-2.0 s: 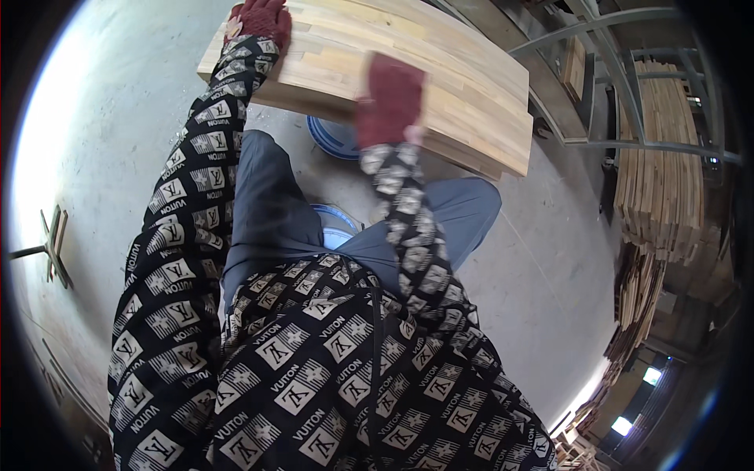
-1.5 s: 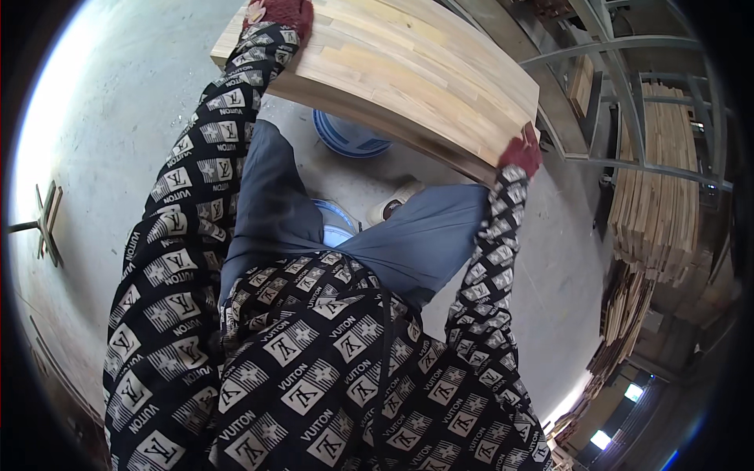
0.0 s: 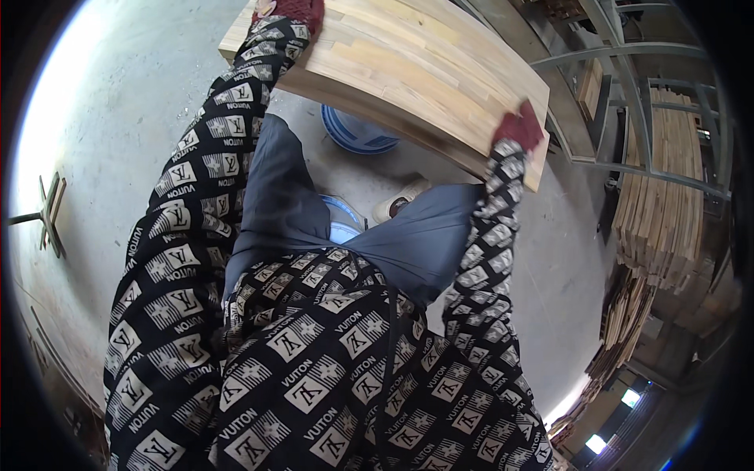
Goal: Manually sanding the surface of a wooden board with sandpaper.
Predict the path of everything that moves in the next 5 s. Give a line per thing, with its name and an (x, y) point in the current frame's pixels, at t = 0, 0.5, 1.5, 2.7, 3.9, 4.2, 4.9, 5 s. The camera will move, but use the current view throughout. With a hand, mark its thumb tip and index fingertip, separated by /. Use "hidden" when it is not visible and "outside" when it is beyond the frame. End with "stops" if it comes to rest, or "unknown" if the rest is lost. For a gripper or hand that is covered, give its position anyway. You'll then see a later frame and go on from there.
reddish-brown sandpaper pad: (524, 121) (522, 112) (479, 115) (426, 91) (454, 106) (274, 27) (255, 8) (282, 7)
left hand: outside outside outside (391, 127)/(424, 77) (449, 135)/(472, 115) (308, 44)/(309, 22) (298, 18)/outside (330, 22)/(324, 5)
right hand: (505, 107)/(520, 97) (505, 112)/(518, 96) (455, 120)/(480, 99) (392, 104)/(399, 80) (488, 104)/(505, 92) (491, 102)/(507, 91) stops

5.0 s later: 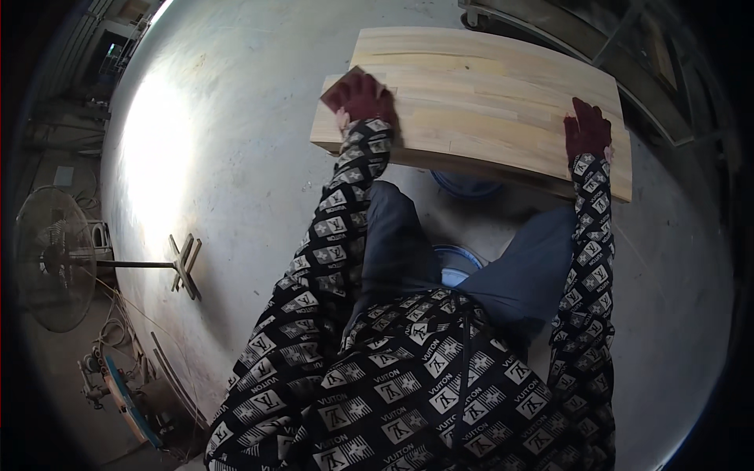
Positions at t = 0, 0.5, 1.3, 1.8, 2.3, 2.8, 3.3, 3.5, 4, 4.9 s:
reddish-brown sandpaper pad: (350, 92) (373, 90) (330, 92) (450, 91) (514, 104) (331, 120) (390, 120) (318, 124) (422, 103) (336, 88)
left hand: (395, 93)/(383, 79) (412, 103)/(400, 78) (370, 92)/(354, 75) (471, 117)/(464, 86) (532, 134)/(526, 107) (377, 119)/(359, 100) (424, 138)/(410, 108) (364, 117)/(341, 99) (450, 123)/(441, 93) (380, 87)/(361, 70)

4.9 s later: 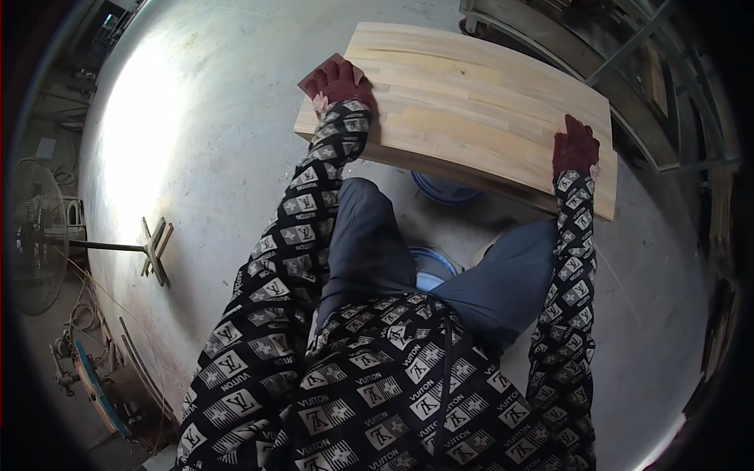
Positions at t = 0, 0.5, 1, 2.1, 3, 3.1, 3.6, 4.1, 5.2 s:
reddish-brown sandpaper pad: (326, 79) (434, 92) (497, 113) (343, 79) (350, 105) (433, 120) (310, 113) (446, 129) (406, 76)
left hand: (371, 82)/(354, 64) (457, 120)/(453, 87) (512, 152)/(510, 116) (382, 86)/(374, 68) (392, 119)/(377, 91) (459, 146)/(452, 110) (348, 115)/(335, 94) (461, 159)/(465, 124) (445, 95)/(430, 65)

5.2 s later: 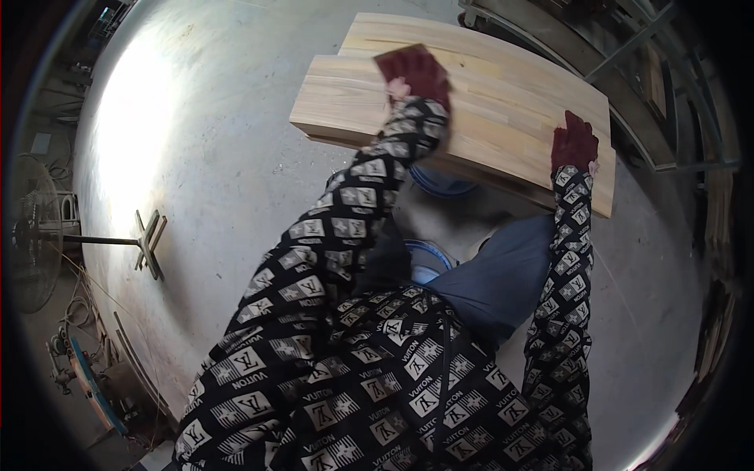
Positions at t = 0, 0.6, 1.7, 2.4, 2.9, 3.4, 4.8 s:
reddish-brown sandpaper pad: (403, 67) (313, 97) (480, 140) (485, 138) (448, 88) (316, 75) (341, 65)
left hand: (442, 87)/(428, 57) (354, 98)/(338, 78) (484, 178)/(497, 143) (492, 177)/(501, 148) (471, 123)/(472, 93) (356, 78)/(347, 61) (383, 73)/(374, 53)

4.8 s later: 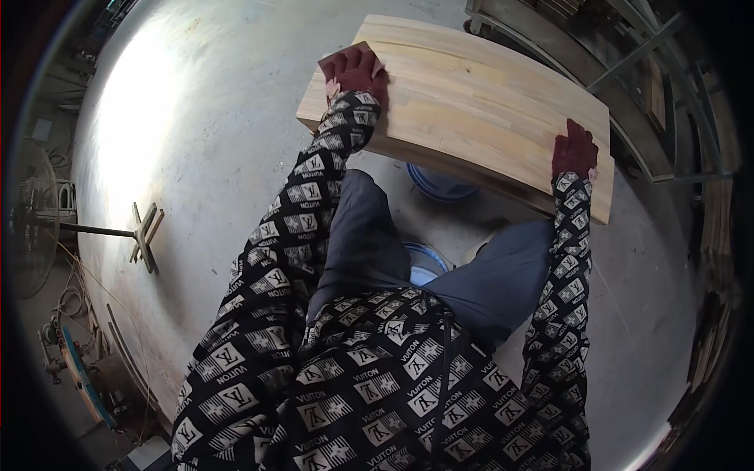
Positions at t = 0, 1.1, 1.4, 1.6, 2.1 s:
reddish-brown sandpaper pad: (349, 65) (507, 135) (321, 94) (378, 100) (324, 100)
left hand: (390, 74)/(382, 55) (511, 174)/(521, 145) (360, 105)/(353, 82) (420, 121)/(405, 90) (363, 114)/(357, 89)

